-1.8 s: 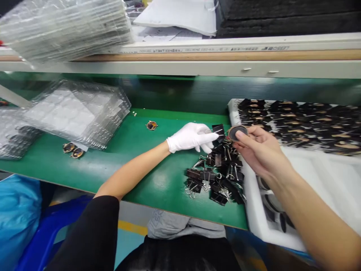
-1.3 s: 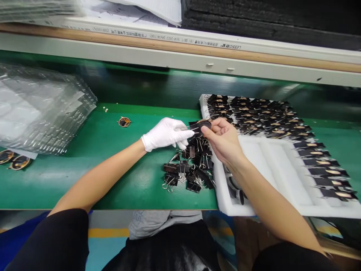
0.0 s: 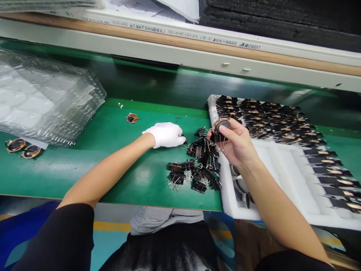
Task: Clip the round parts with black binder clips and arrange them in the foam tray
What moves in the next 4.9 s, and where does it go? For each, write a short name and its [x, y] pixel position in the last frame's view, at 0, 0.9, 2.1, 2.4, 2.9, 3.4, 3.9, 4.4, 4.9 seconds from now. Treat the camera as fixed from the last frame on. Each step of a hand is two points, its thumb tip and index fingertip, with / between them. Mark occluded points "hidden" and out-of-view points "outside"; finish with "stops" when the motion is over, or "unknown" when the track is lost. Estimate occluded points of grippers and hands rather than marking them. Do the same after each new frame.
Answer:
gold watch case with black disc: [222, 126] [220, 134] [222, 137] [227, 139] outside [320, 152] [305, 147] [303, 149] [301, 151]
black binder clip: [184, 140] [203, 125] [212, 136] [215, 138] outside [299, 151] [288, 147] [288, 149] [288, 151]
left hand: [186, 140]/[173, 143] [202, 128]/[180, 132] [208, 134]/[195, 140] [212, 140]/[200, 144] [182, 111]/[182, 118] unknown
right hand: [217, 127]/[218, 126] [211, 138]/[210, 134] [209, 144]/[206, 126] [211, 144]/[209, 131] outside [313, 154]/[308, 150] [298, 150]/[296, 146] [263, 152]/[254, 146] [237, 154]/[232, 149]

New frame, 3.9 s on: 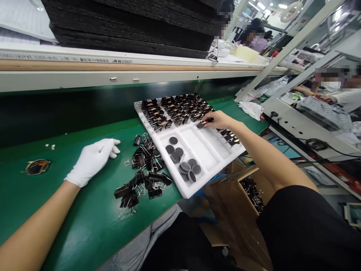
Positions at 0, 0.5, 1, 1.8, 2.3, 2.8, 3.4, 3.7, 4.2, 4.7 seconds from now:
gold watch case with black disc: [206, 121] [203, 124] [199, 129] stops
black binder clip: [200, 125] [198, 127] [195, 131] stops
gold round watch case: [38, 167] [45, 170] [51, 173] [102, 151] [103, 152] [108, 129] [113, 167] [110, 165] [105, 146] [98, 129]
black round disc: [173, 140] [173, 140] [174, 143] [106, 147] [104, 150] [110, 127] [114, 166] [111, 164] [107, 145] [102, 129]
black binder clip: hidden hidden hidden hidden hidden [120, 196] [98, 152] [103, 154] [94, 148] [92, 137]
left hand: [113, 142]/[119, 149] [69, 146]/[65, 133] [59, 177]/[50, 165] [106, 157]/[101, 148] [108, 158]/[100, 145] [127, 178]/[115, 179] [89, 141]/[94, 156] [96, 147]/[100, 163] [90, 149]/[83, 167] [89, 144]/[92, 158]
right hand: [204, 125]/[203, 122] [183, 138]/[178, 137] [174, 147]/[169, 144] [103, 144]/[102, 148] [103, 154]/[102, 149] [99, 133]/[108, 128] [108, 173]/[112, 167] [105, 173]/[111, 164] [98, 152]/[106, 147] [90, 127]/[100, 130]

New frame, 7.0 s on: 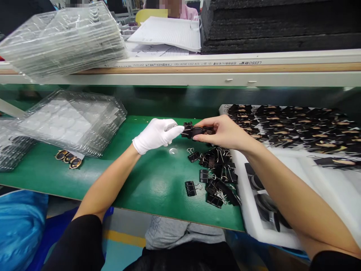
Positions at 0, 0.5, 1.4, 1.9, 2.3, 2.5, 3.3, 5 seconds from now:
gold round watch case: [197, 132] [198, 133] [197, 131] [202, 136] [256, 167] [360, 165] [353, 166] hidden
black binder clip: [209, 132] [207, 133] [205, 132] [211, 138] [272, 170] outside outside hidden
black binder clip: [188, 130] [191, 131] [186, 133] [195, 137] [258, 171] [347, 167] [333, 162] hidden
left hand: [183, 127]/[173, 138] [184, 129]/[173, 140] [190, 130]/[189, 134] [195, 132]/[196, 135] [201, 161]/[209, 147] [191, 145]/[198, 134] [181, 138]/[184, 132] [75, 166]/[74, 162]
right hand: [193, 138]/[192, 134] [193, 142]/[194, 134] [198, 136]/[198, 122] [201, 143]/[202, 141] [263, 170]/[252, 161] [355, 175]/[343, 163] [352, 171]/[346, 162] unknown

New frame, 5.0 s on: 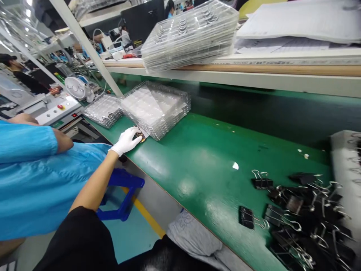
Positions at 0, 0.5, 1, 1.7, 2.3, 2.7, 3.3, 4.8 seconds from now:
gold round watch case: [140, 137] [207, 161] [233, 166] [260, 159] [272, 167] outside [318, 162] [342, 158]
gold round watch case: [137, 135] [204, 150] hidden hidden [220, 145] [220, 145] hidden hidden
gold round watch case: [143, 139] [212, 174] hidden hidden [241, 159] stops
black round disc: hidden hidden outside outside [275, 168] outside [323, 163] [344, 158]
black binder clip: [262, 183] [262, 183] [262, 183] [262, 183] [262, 180] [262, 178] [296, 149] outside
left hand: [141, 138]/[140, 134] [212, 169]/[207, 162] [229, 170]/[235, 162] [264, 158]/[262, 156] [273, 173]/[285, 154] [279, 174]/[254, 167] [297, 150]/[267, 152] [223, 158]/[221, 155]

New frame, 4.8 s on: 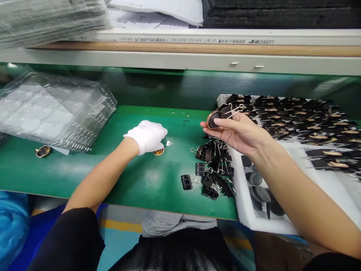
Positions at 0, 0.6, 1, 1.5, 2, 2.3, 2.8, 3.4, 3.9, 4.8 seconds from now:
gold round watch case: [214, 120] [217, 122] [205, 134] [215, 117] [211, 120] [208, 120] [206, 130] [218, 154] outside hidden
black round disc: [215, 120] [218, 123] [206, 134] [216, 118] [212, 121] [208, 122] [206, 131] hidden hidden hidden
black binder clip: [225, 111] [228, 113] [215, 125] [228, 112] [223, 115] [219, 118] [214, 134] [228, 156] hidden hidden
black binder clip: hidden [190, 115] [200, 120] [201, 119] [201, 121] [198, 122] [196, 128] [208, 153] [338, 173] hidden
left hand: [160, 146]/[158, 144] [189, 110]/[185, 120] [200, 128]/[189, 121] [197, 121]/[182, 134] [198, 123]/[183, 135] [197, 120]/[192, 128] [196, 121]/[197, 116] [214, 160]/[214, 151] [208, 142]/[213, 129] [152, 128]/[154, 117]
right hand: [211, 119]/[213, 120] [213, 122]/[211, 119] [199, 138]/[200, 128] [213, 114]/[217, 112] [208, 119]/[213, 116] [204, 123]/[208, 117] [216, 120]/[205, 113] [219, 168]/[219, 160] outside/[355, 170] unknown

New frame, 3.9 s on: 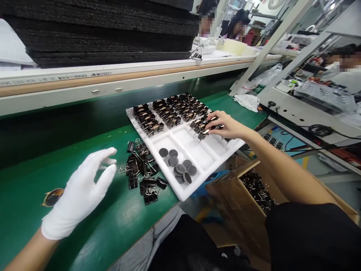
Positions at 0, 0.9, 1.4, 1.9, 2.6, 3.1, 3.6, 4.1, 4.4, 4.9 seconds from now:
gold round watch case: hidden [47, 210] [56, 216] [45, 188] [80, 181] [80, 185] [87, 183] [93, 145] [89, 154] [82, 163]
black round disc: hidden hidden hidden [100, 185] [81, 181] [84, 186] [92, 182] [100, 143] [97, 152] [92, 161]
black binder clip: hidden hidden hidden hidden hidden hidden hidden [124, 174] [89, 148] [89, 149]
left hand: [113, 167]/[115, 152] [42, 190]/[44, 173] [62, 218]/[70, 194] [47, 190]/[61, 174] [80, 184]/[85, 172] [85, 192]/[89, 171] [84, 182]/[91, 171] [125, 165]/[115, 182] [84, 150]/[82, 169] [97, 156]/[83, 174]

